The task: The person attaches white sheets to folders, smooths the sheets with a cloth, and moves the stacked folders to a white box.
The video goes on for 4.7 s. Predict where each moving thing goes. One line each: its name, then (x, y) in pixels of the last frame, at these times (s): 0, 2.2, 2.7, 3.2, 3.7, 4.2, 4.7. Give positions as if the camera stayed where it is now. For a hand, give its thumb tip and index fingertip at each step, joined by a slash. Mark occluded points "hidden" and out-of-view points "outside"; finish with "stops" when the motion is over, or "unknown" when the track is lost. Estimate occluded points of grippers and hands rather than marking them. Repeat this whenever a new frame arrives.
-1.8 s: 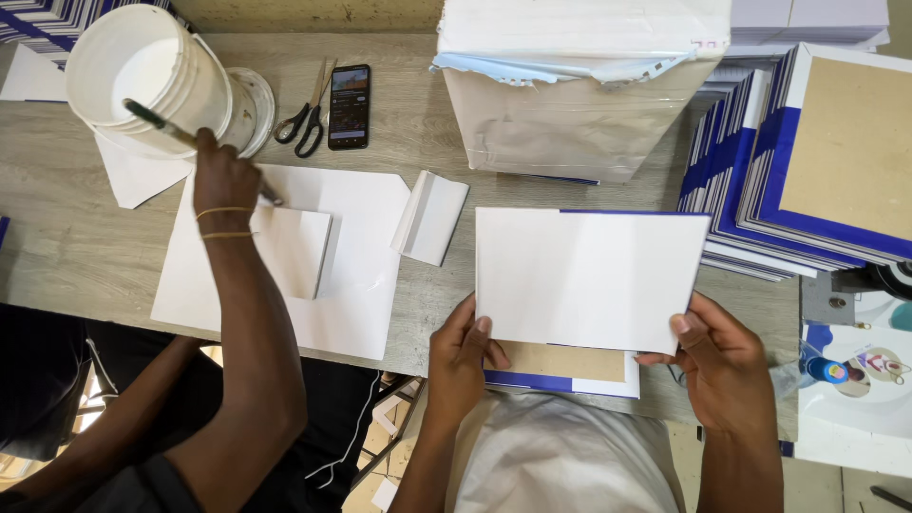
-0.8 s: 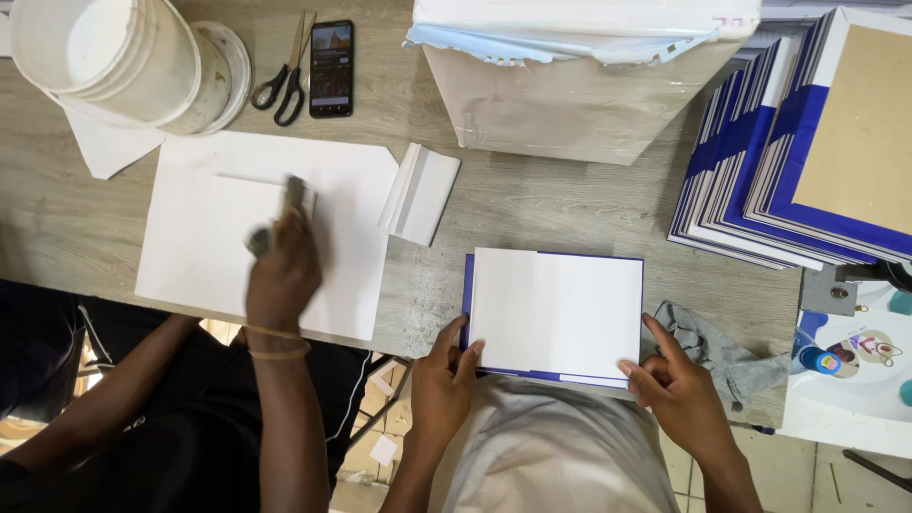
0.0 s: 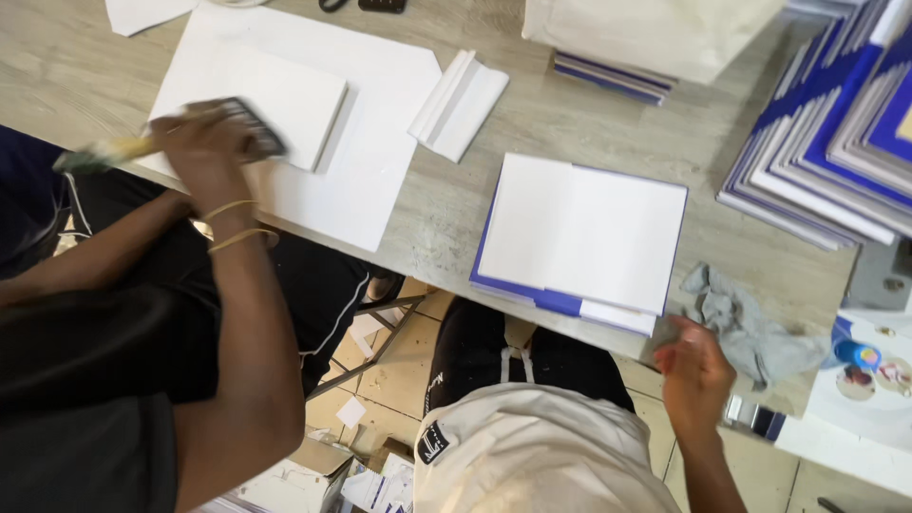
blue and white folder cover with white lining: (584, 235) (584, 235) (584, 235) (584, 235) (584, 235) (562, 243) (565, 246)
grey cloth: (748, 328) (748, 328) (748, 328) (748, 328) (822, 277) (636, 249) (649, 245)
left hand: (223, 99)/(228, 112) (348, 259)/(352, 230) (267, 167)/(261, 153) (419, 257)/(415, 240) (508, 282)/(495, 241) (625, 279)/(608, 213) (621, 330)/(588, 250)
right hand: (694, 336)/(672, 327) (446, 327)/(436, 304) (443, 309)/(439, 281) (709, 391)/(709, 377) (784, 297)/(856, 292) (637, 266)/(643, 279) (634, 271)/(645, 289)

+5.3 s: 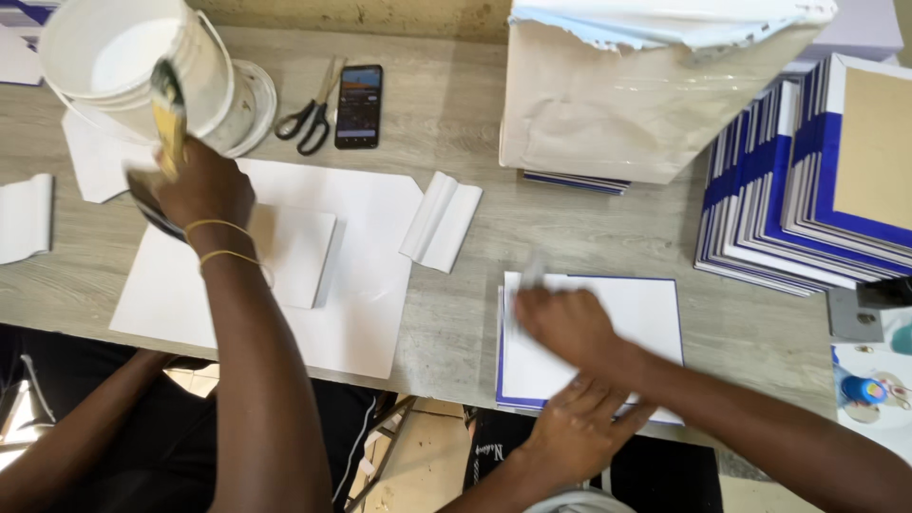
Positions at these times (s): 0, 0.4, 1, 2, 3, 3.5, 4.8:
blue and white folder cover with white lining: (591, 342) (595, 340) (603, 351) (594, 347) (593, 342) (593, 342) (774, 377)
grey cloth: (530, 285) (498, 324) (709, 333) (532, 271) (671, 376) (764, 361) hidden
left hand: (627, 417)/(655, 411) (623, 433)/(655, 412) (486, 362)/(514, 313) (648, 458)/(635, 393) (504, 342)/(528, 311) (437, 338)/(453, 305) (646, 280)/(589, 302)
right hand: (528, 304)/(544, 311) (509, 345)/(516, 352) (697, 352)/(697, 371) (533, 288)/(553, 292) (656, 402)/(674, 420) (752, 344)/(789, 338) (908, 421)/(906, 413)

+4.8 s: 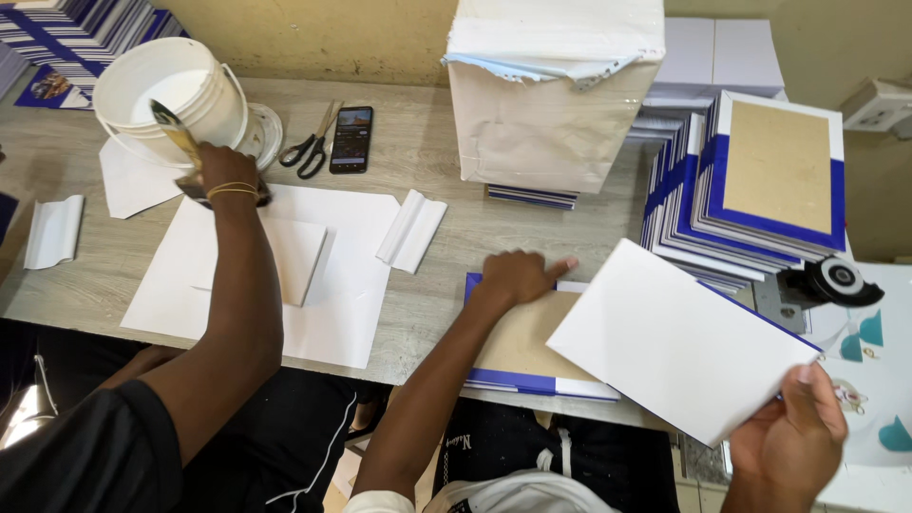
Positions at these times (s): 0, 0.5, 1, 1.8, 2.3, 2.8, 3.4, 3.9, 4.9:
blue and white folder cover with white lining: (681, 342) (548, 225) (535, 268) stops
blue and white folder cover: (534, 342) (543, 365) stops
white paper sheet: (412, 231) (412, 231) (423, 216) (440, 277) (499, 330) (521, 338) (545, 390) (544, 371) (552, 378)
left hand: (575, 265)/(538, 292) (575, 308)/(543, 320) (419, 226)/(400, 216) (251, 273)/(285, 244) (280, 284)/(272, 258) (514, 331)/(519, 321) (499, 369)/(495, 381) (472, 351)/(460, 369) (487, 345)/(477, 323)
right hand: (793, 377)/(795, 373) (636, 205)/(623, 218) (621, 274)/(620, 263) (555, 304)/(555, 284) (514, 321)/(521, 307) (533, 318)/(538, 305) (613, 394)/(610, 395) (619, 348)/(629, 361) (632, 351)/(638, 342)

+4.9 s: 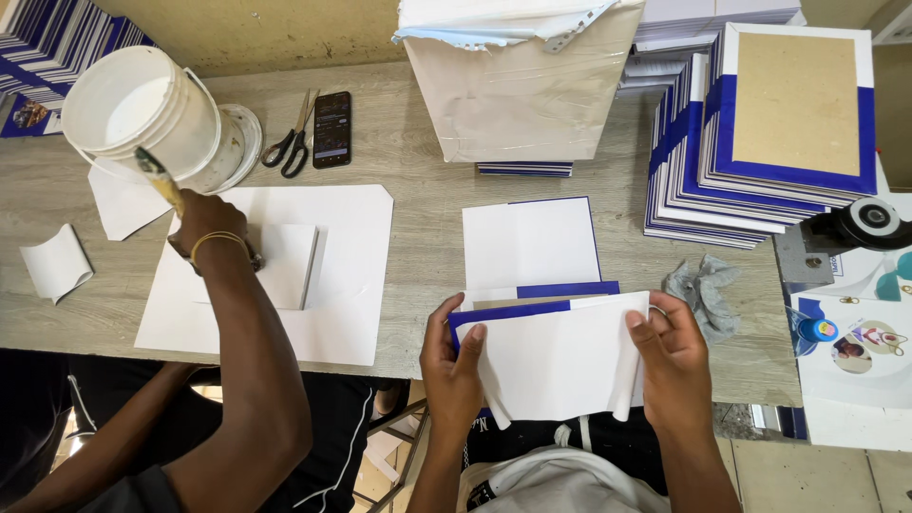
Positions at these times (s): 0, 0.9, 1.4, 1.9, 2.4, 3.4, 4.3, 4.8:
blue and white folder cover: (544, 349) (552, 377) (562, 395) (567, 383) (560, 385) (554, 392) (556, 351) (560, 301)
white paper sheet: (553, 359) (558, 383) (567, 400) (573, 386) (564, 387) (559, 395) (558, 353) (562, 300)
left hand: (480, 333)/(469, 310) (465, 353)/(468, 340) (468, 376)/(475, 368) (473, 355)/(474, 361) (466, 360)/(445, 405) (454, 359)/(446, 406) (459, 346)/(454, 378) (475, 351)/(484, 376)
right hand: (635, 323)/(642, 312) (663, 338)/(662, 330) (680, 345)/(675, 340) (684, 336)/(680, 333) (675, 330)/(662, 331) (675, 338)/(665, 358) (657, 333)/(647, 338) (658, 349)/(642, 319)

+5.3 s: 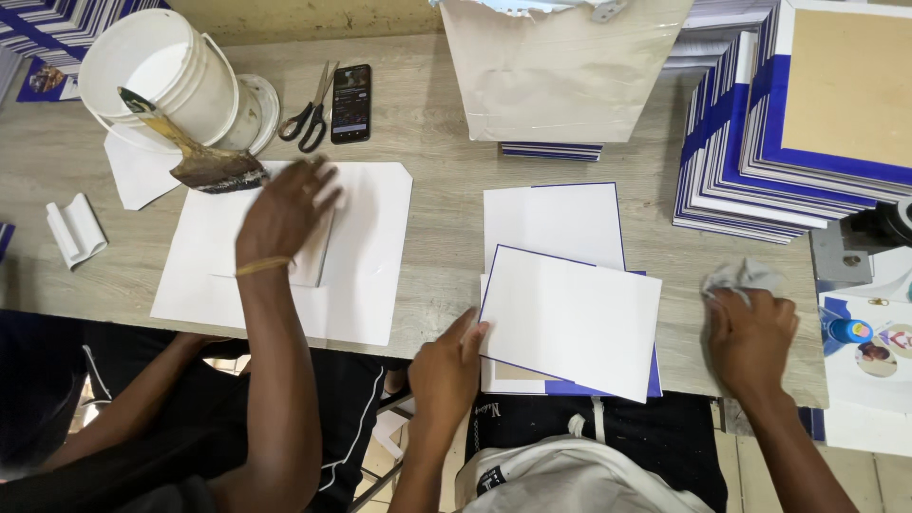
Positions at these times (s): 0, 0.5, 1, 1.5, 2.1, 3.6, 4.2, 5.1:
grey cloth: (738, 282) (581, 292) (548, 264) (559, 287) (630, 302) (475, 252) (475, 337) (664, 370)
left hand: (479, 330)/(470, 309) (642, 409)/(631, 384) (631, 393)/(631, 363) (622, 392)/(613, 394) (585, 360)/(547, 321) (621, 398)/(598, 341) (590, 376)/(601, 329) (569, 379)/(533, 297)
right hand: (712, 307)/(716, 292) (497, 329)/(519, 326) (478, 275)/(492, 283) (602, 325)/(580, 314) (645, 350)/(631, 336) (487, 283)/(483, 285) (488, 367)/(486, 367) (671, 372)/(675, 360)

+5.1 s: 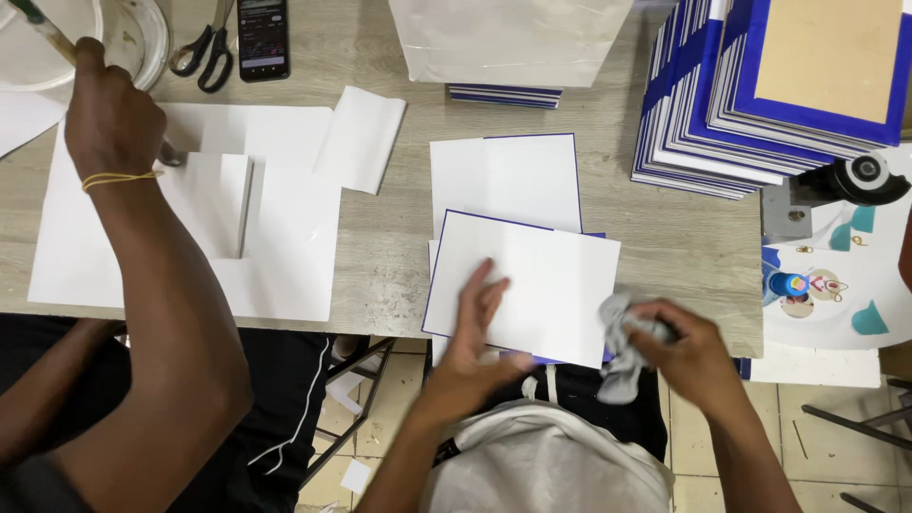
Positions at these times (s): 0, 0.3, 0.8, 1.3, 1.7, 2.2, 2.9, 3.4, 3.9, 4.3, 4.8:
blue and white folder cover with white lining: (506, 180) (506, 180) (506, 180) (506, 180) (484, 212) hidden hidden hidden hidden hidden hidden
blue and white folder cover: (523, 289) (523, 289) (553, 199) (506, 157) (506, 154) (524, 160) (520, 158) (507, 156) stops
grey cloth: (624, 346) (716, 268) stops
white paper sheet: (524, 289) (524, 289) (553, 202) hidden hidden hidden hidden hidden hidden hidden hidden
white paper sheet: (361, 138) (361, 138) (361, 138) (361, 138) (361, 138) (361, 138) (361, 138) (342, 131) (371, 132) (381, 200) (516, 362)
left hand: (526, 361)/(487, 270) (370, 303)/(389, 269) (460, 185)/(417, 142) (407, 177)/(414, 174) (450, 155)/(460, 163) (444, 172)/(458, 146) (448, 142)/(451, 131) (400, 102)/(393, 101) (341, 101)/(341, 101) (364, 196)/(363, 201) (508, 367)/(504, 372)
right hand: (627, 340)/(631, 328) (728, 267)/(736, 253) (642, 230)/(668, 186) (580, 171)/(576, 173) (575, 172)/(579, 170) (593, 178)/(584, 143) (584, 165)/(585, 156) (588, 145)/(607, 129) (624, 193)/(618, 180) (599, 233)/(600, 219) (538, 367)/(544, 356)

